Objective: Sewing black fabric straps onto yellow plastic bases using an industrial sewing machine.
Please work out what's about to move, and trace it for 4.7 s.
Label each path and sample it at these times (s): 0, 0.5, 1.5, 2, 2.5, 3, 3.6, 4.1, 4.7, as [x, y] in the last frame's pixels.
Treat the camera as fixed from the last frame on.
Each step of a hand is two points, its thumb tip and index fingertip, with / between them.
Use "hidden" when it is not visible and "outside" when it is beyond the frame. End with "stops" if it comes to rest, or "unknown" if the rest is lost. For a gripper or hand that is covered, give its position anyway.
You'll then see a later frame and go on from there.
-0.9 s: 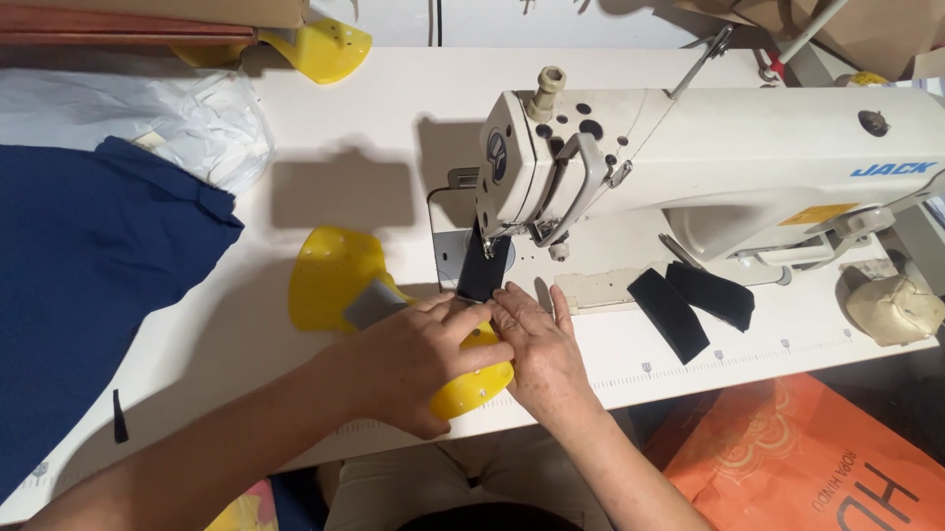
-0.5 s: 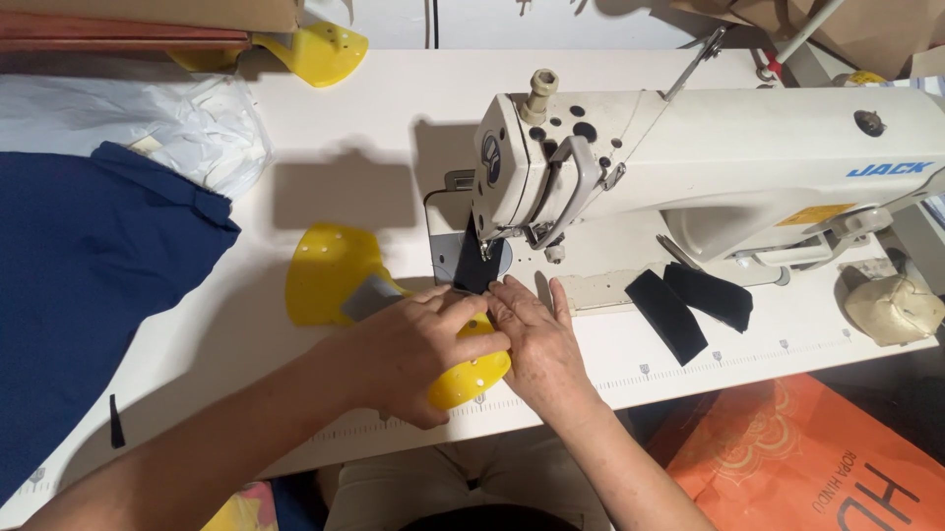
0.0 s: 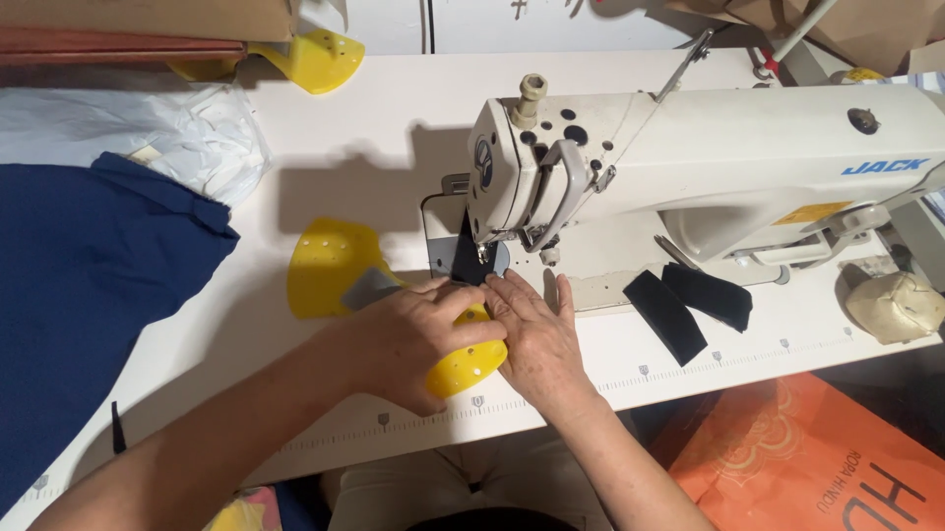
yellow plastic base with grey and black strap: [387, 299] [386, 291] [380, 262] [349, 234] [323, 235] [329, 231] [297, 244] [297, 239] [292, 245]
metal scissors: [676, 252] [676, 252] [676, 252] [706, 292] [738, 317] [465, 425] [446, 307] [433, 296] [434, 292]
pile of black fabric pieces: [684, 308] [660, 299] [611, 329] stops
left hand: [443, 399]/[501, 329] [435, 387]/[495, 321] [428, 360]/[485, 295] [414, 317]/[454, 249] [466, 229]/[476, 198] [474, 212]/[478, 208] [442, 218]/[431, 215] [445, 225]/[436, 215] [452, 223]/[442, 215]
right hand: [479, 333]/[482, 292] [693, 274]/[700, 257] [700, 293]/[700, 274] [707, 301]/[721, 310] [726, 346]/[731, 357] [496, 487]/[461, 436] [462, 304]/[451, 342] [471, 283]/[440, 308] [469, 278]/[442, 307]

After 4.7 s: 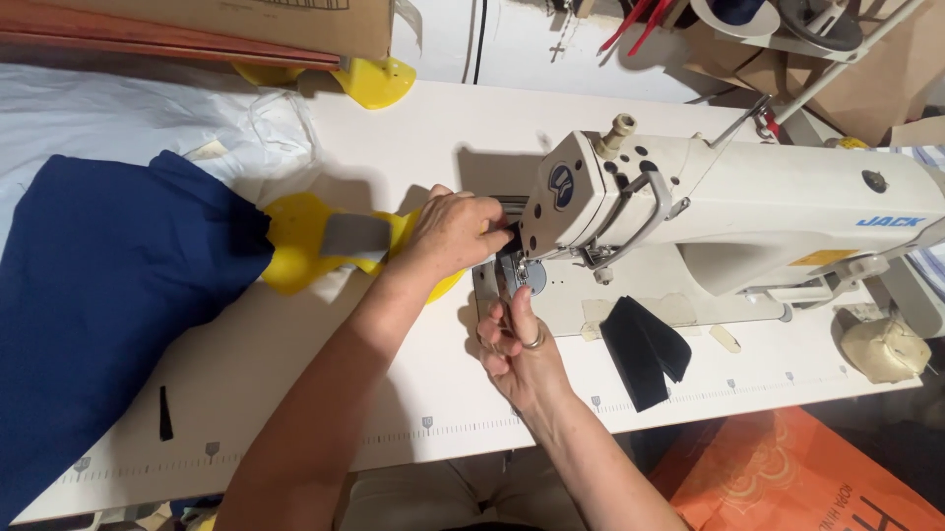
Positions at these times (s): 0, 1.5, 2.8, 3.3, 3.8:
yellow plastic base with grey and black strap: [356, 245] [357, 243] [386, 264] [460, 344] [543, 343]
metal scissors: [511, 295] [503, 271] [667, 343] [680, 364] [680, 364]
left hand: [508, 237]/[497, 230] [491, 198]/[481, 212] [427, 142]/[413, 159] [350, 154]/[396, 198] [480, 265]/[506, 257]
right hand: [527, 288]/[495, 314] [524, 263]/[490, 290] [642, 379]/[684, 369] [510, 447]/[571, 310] [605, 404]/[629, 357]

